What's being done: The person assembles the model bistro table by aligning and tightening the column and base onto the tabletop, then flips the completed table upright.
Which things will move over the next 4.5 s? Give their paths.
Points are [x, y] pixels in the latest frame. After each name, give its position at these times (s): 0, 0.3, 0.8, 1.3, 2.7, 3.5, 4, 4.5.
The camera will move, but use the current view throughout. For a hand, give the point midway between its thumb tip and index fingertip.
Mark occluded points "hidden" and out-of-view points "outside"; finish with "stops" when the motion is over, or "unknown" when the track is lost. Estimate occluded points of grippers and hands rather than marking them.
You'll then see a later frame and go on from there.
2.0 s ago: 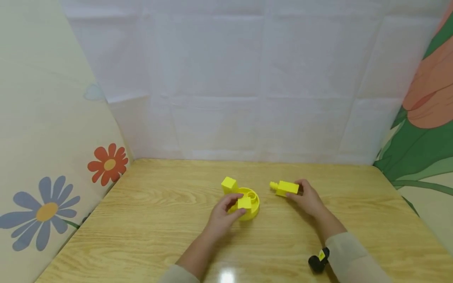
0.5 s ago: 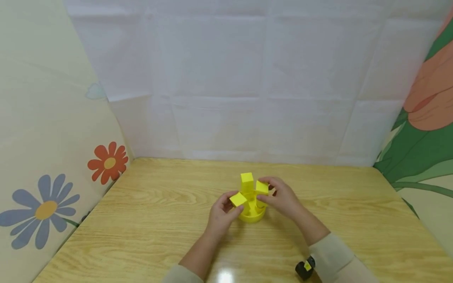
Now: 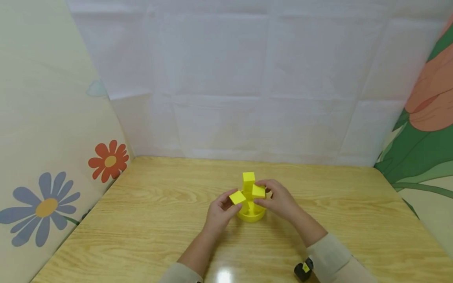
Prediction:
right hand: [240, 191] [241, 189] [241, 186] [247, 184] [257, 190] [247, 196] [250, 196] [239, 193]

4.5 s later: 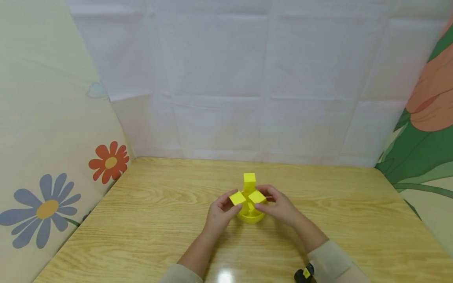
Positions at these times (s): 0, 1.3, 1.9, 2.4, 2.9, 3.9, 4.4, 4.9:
yellow square table leg: [258, 200] [260, 196] [263, 197] [265, 200] [265, 201] [264, 201] [265, 201] [270, 196]
right hand: [240, 194] [244, 188] [249, 189] [253, 191] [252, 195] [248, 198] [248, 200] [255, 194]

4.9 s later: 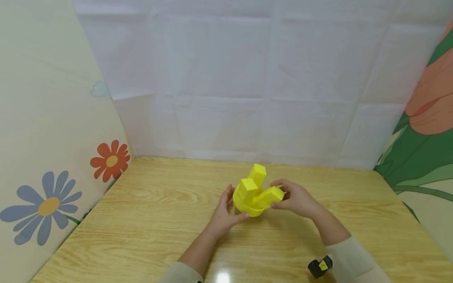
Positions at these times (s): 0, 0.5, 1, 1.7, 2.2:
yellow square table leg: [270, 197] [269, 201] [263, 215] [245, 224] [243, 221]
left hand: [226, 197] [228, 198] [229, 196] [234, 193] [234, 192]
right hand: [255, 194] [255, 197] [257, 182] [244, 192] [249, 193]

